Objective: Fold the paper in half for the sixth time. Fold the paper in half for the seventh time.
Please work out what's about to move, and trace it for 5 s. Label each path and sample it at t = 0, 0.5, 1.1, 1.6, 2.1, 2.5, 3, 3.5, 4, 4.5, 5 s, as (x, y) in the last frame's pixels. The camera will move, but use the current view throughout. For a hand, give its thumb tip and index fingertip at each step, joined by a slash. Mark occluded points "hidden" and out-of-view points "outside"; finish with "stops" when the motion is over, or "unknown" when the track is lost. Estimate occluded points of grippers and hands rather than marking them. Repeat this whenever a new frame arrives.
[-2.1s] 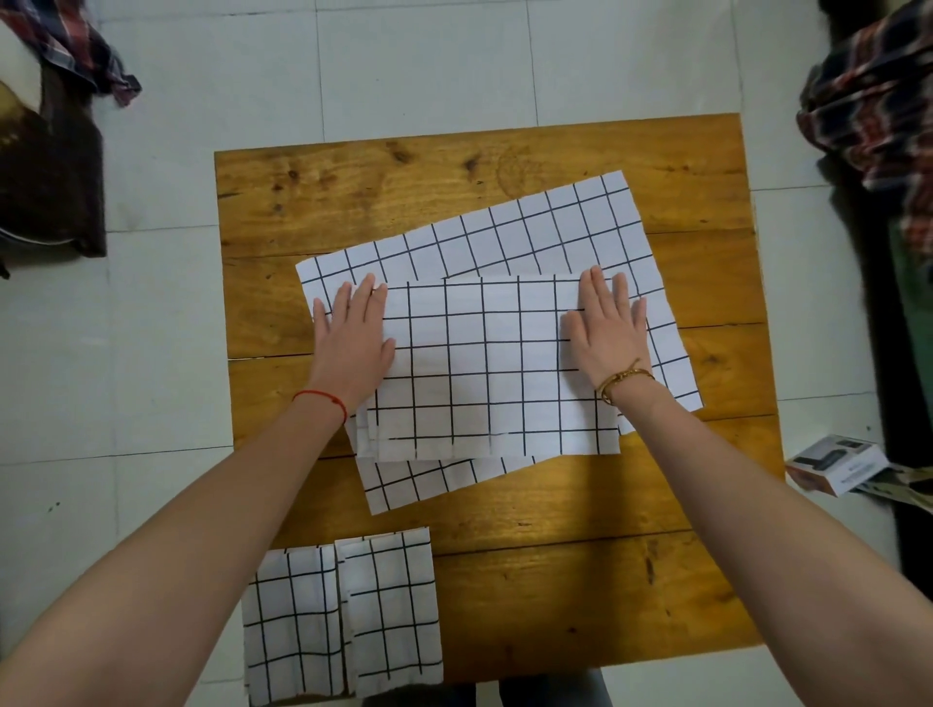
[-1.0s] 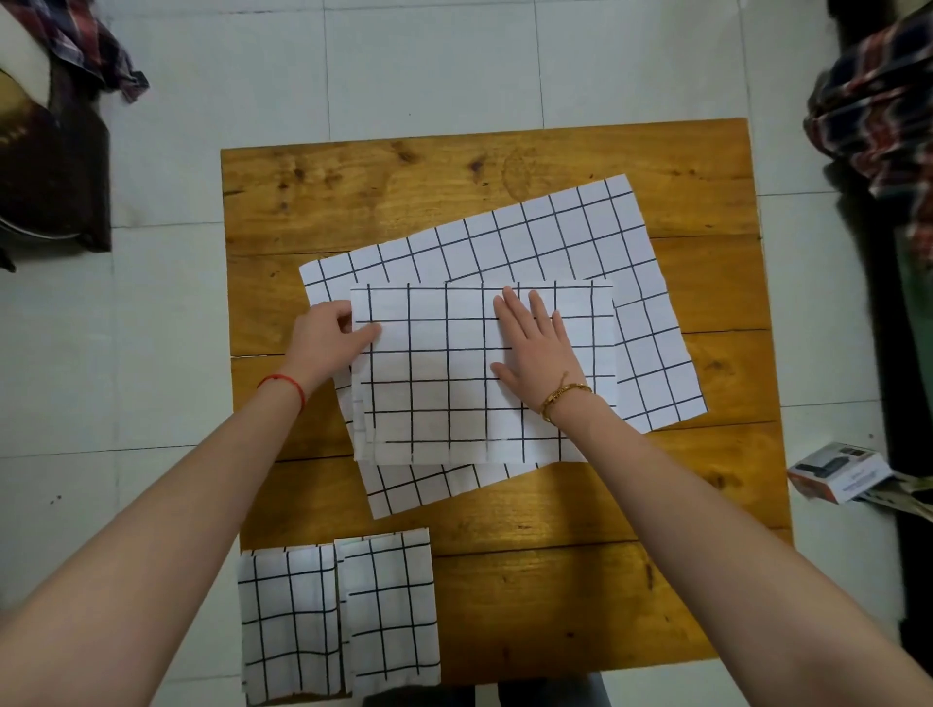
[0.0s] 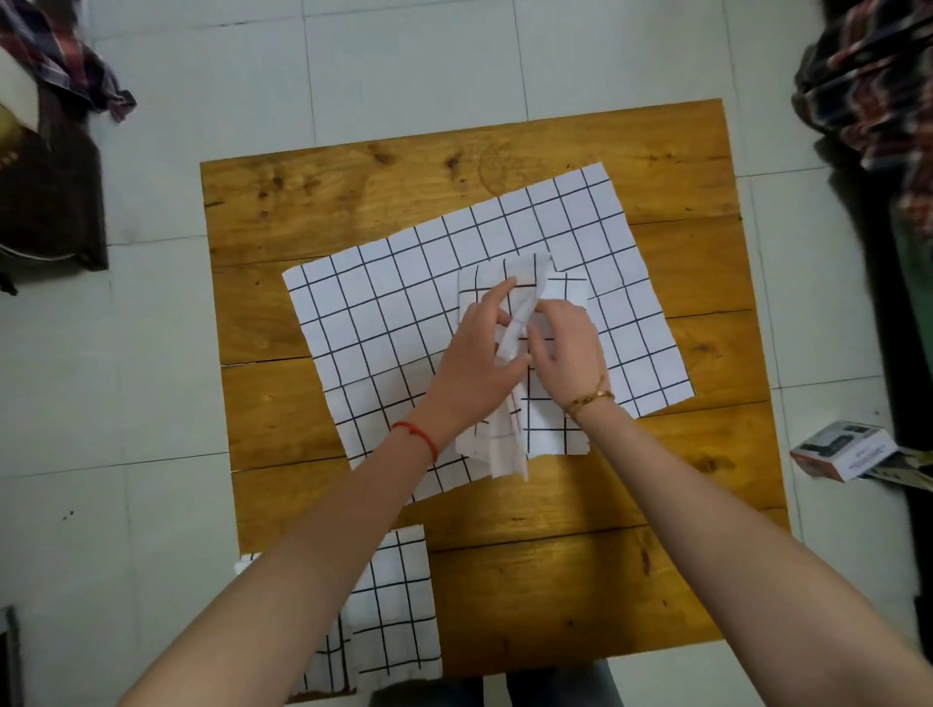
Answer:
left hand: (529, 351)/(515, 276) (505, 352)/(503, 301) (479, 320)/(454, 309) (457, 335)/(460, 307) (471, 354)/(457, 292) (472, 353)/(456, 289) (463, 352)/(461, 302) (442, 440)/(455, 393) (457, 482)/(468, 447) (448, 362)/(439, 349) (454, 354)/(447, 350)
right hand: (531, 321)/(528, 305) (587, 316)/(586, 339) (582, 314)/(580, 325) (573, 317)/(582, 320) (493, 332)/(486, 283) (547, 325)/(554, 280) (500, 332)/(491, 291) (500, 332)/(489, 288) (511, 324)/(499, 281) (580, 330)/(585, 331) (579, 336)/(578, 330)

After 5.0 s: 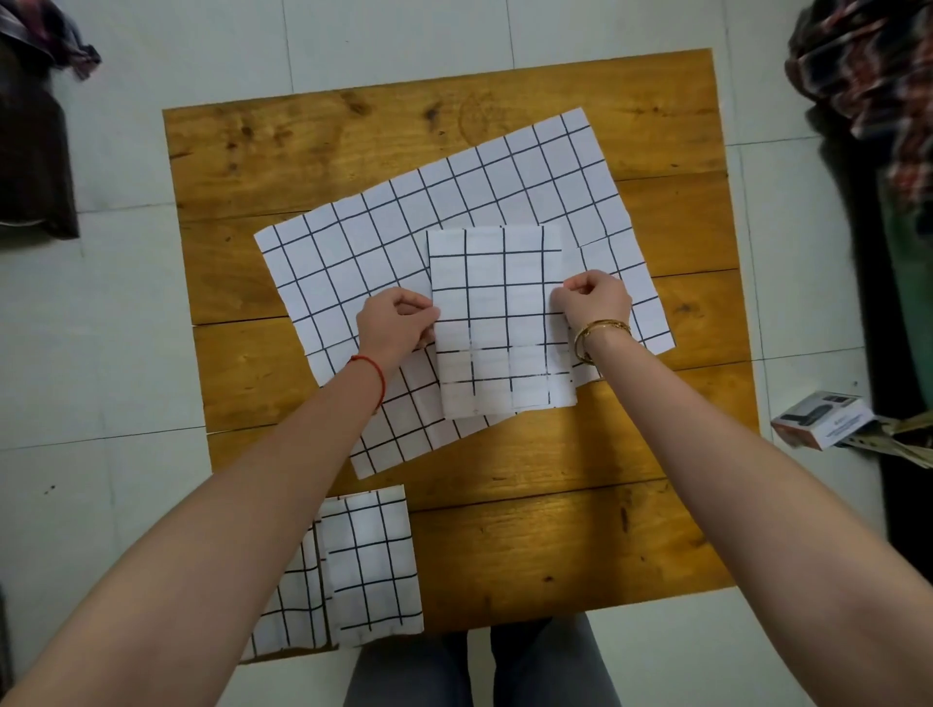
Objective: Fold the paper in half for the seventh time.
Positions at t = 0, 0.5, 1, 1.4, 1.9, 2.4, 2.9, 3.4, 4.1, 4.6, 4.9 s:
white grid-patterned sheet: (501, 321) (496, 315) (498, 354) (497, 355) (493, 354) (492, 355) (496, 357) (496, 360) (491, 357) (495, 364) (485, 385)
left hand: (435, 313)/(428, 309) (434, 317)/(427, 309) (414, 324)/(431, 311) (442, 353)/(443, 319) (439, 377)/(427, 321) (440, 379)/(426, 320) (436, 450)/(430, 403) (436, 453)/(431, 404) (438, 388)/(414, 388) (440, 388)/(430, 388) (419, 389)/(403, 383)
right hand: (563, 295)/(561, 289) (557, 303)/(568, 293) (573, 312)/(571, 303) (555, 324)/(548, 308) (459, 364)/(456, 318) (537, 356)/(547, 310) (468, 440)/(460, 393) (541, 445)/(537, 398) (524, 303)/(520, 295) (528, 324)/(522, 320) (526, 359)/(516, 344)

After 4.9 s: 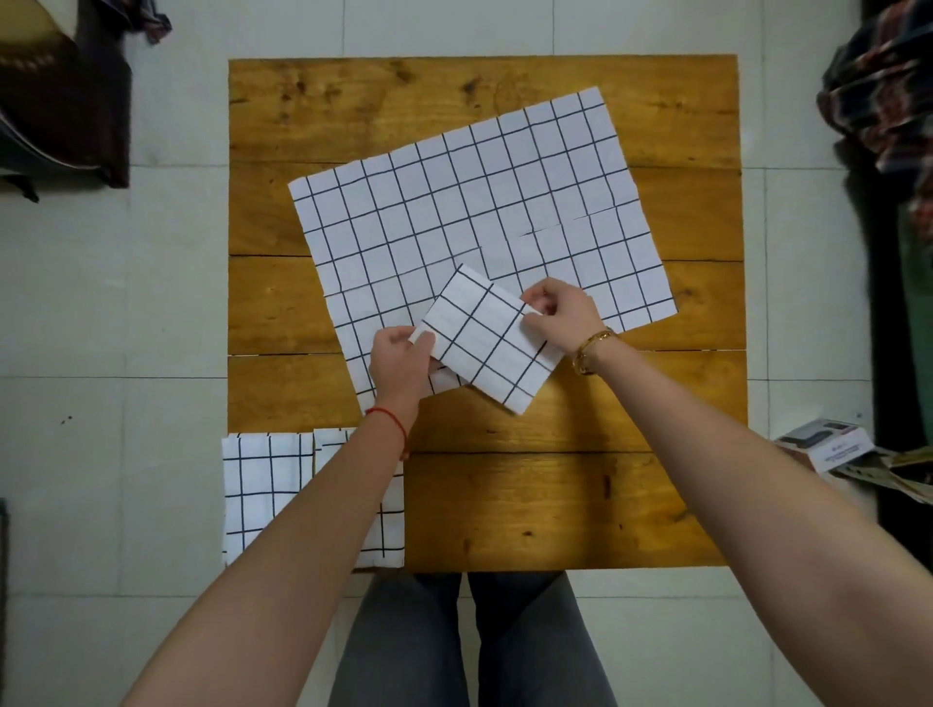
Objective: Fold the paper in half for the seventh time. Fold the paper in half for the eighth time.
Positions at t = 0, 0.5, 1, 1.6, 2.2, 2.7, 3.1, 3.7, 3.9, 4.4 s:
white grid-patterned sheet: (488, 338) (463, 438) (448, 498) (449, 504) stops
white grid-patterned sheet: (481, 243) (481, 243) (481, 243) (481, 243) (481, 243) (481, 243) (481, 243) (481, 243) (481, 243) (520, 219)
left hand: (427, 334)/(413, 329) (410, 403)/(412, 381) (399, 452)/(418, 438) (398, 455)/(415, 440) (373, 421)/(383, 408) (314, 324)/(326, 298) (286, 282)/(300, 258) (291, 237)/(312, 214) (301, 245)/(317, 217) (313, 254)/(340, 238)
right hand: (530, 317)/(522, 303) (505, 441)/(509, 433) (491, 508)/(493, 512) (498, 509)/(509, 508) (511, 459)/(518, 462) (438, 363)/(444, 356) (368, 359)/(381, 351) (361, 395)/(374, 356) (379, 361)/(378, 353) (451, 253)/(447, 242)

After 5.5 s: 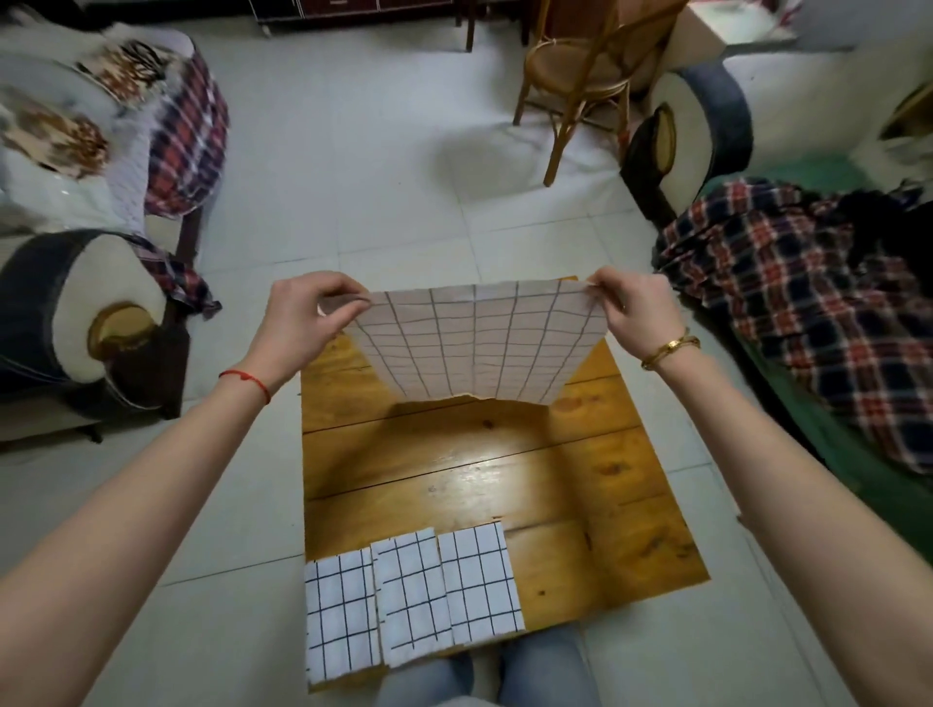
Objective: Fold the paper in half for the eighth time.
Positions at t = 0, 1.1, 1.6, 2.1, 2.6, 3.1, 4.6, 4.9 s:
white grid-patterned sheet: (475, 338) (490, 374) (484, 410) (482, 405) (476, 390) (474, 403) (474, 417) (474, 419)
left hand: (370, 305)/(369, 298) (364, 324)/(360, 314) (379, 311)/(376, 304) (388, 312)/(389, 307) (390, 341)/(395, 336) (413, 436)/(421, 430) (430, 396)/(418, 369) (420, 398)/(406, 372)
right hand: (598, 288)/(590, 287) (640, 284)/(635, 288) (580, 285)/(580, 291) (557, 288)/(552, 294) (557, 319)/(551, 326) (565, 394)/(549, 394) (447, 383)/(443, 362) (440, 390)/(436, 369)

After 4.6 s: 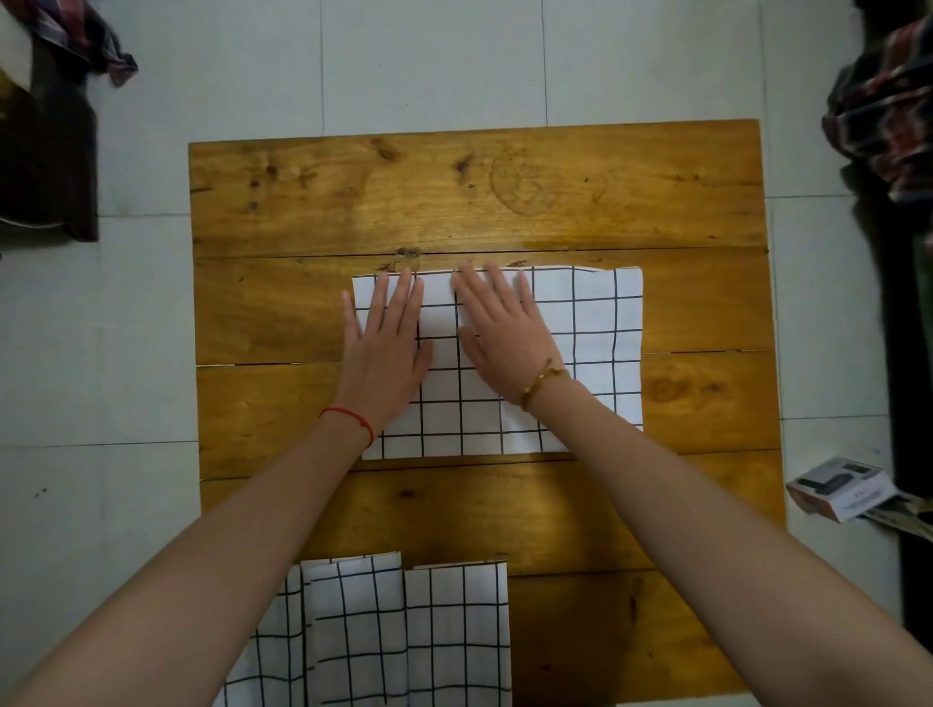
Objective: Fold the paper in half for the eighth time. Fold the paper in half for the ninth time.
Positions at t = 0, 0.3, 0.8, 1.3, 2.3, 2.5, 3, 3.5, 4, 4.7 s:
white grid-patterned sheet: (499, 363) (498, 364) (497, 363) (497, 363) (495, 364) (482, 370) (517, 384) (533, 380) (534, 377) (525, 379)
left hand: (427, 340)/(412, 283) (411, 339)/(391, 285) (413, 337)/(391, 283) (380, 350)/(352, 336) (386, 359)/(370, 346) (399, 367)/(375, 328) (514, 376)/(492, 308) (521, 378)/(516, 325) (484, 409)/(481, 344) (463, 355)/(455, 295)
right hand: (463, 328)/(462, 278) (449, 332)/(446, 286) (595, 306)/(621, 263) (525, 342)/(534, 284) (493, 380)/(494, 315) (470, 389)/(474, 321) (527, 339)/(516, 328) (592, 348)/(591, 354) (592, 340)/(610, 339) (485, 339)/(476, 292)

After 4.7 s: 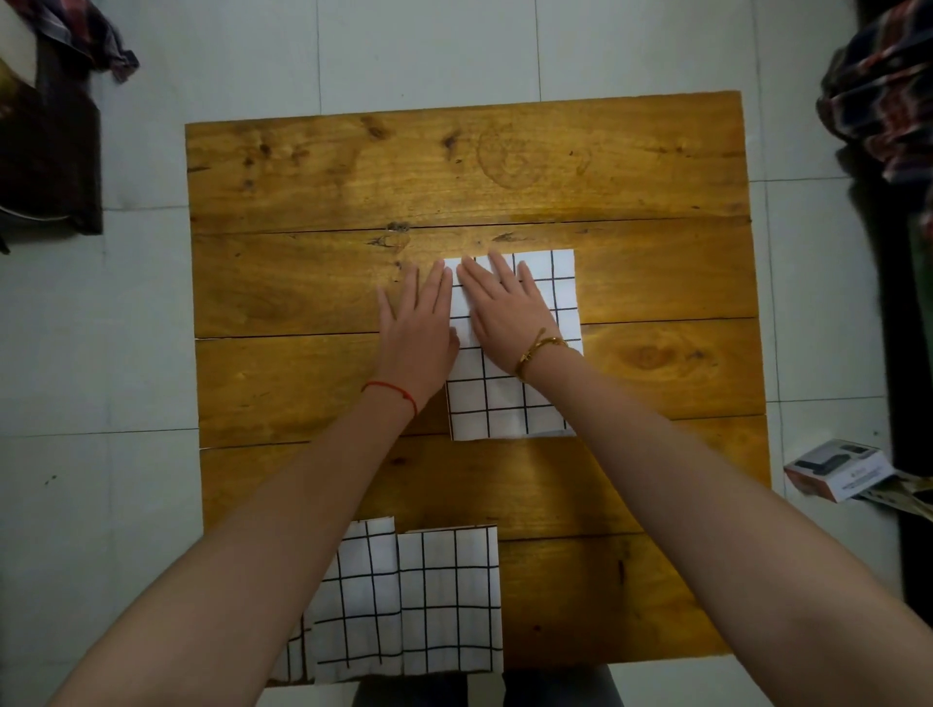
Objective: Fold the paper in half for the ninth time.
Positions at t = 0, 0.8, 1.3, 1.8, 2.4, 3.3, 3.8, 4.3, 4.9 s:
white grid-patterned sheet: (513, 347) (511, 346) (509, 347) (508, 350) (506, 343) (508, 347) (510, 355) (508, 356) (507, 372)
left hand: (452, 324)/(443, 265) (452, 334)/(445, 273) (440, 435)/(443, 381) (438, 431)/(441, 392) (443, 396)/(447, 355) (445, 362)/(437, 356) (460, 367)/(441, 357) (448, 358)/(437, 352) (420, 350)/(407, 341)
right hand: (474, 308)/(464, 263) (511, 318)/(504, 275) (503, 329)/(497, 285) (520, 306)/(520, 269) (557, 264)/(555, 237) (570, 349)/(579, 352) (573, 350)/(582, 345) (571, 340)/(575, 340) (596, 317)/(603, 339)

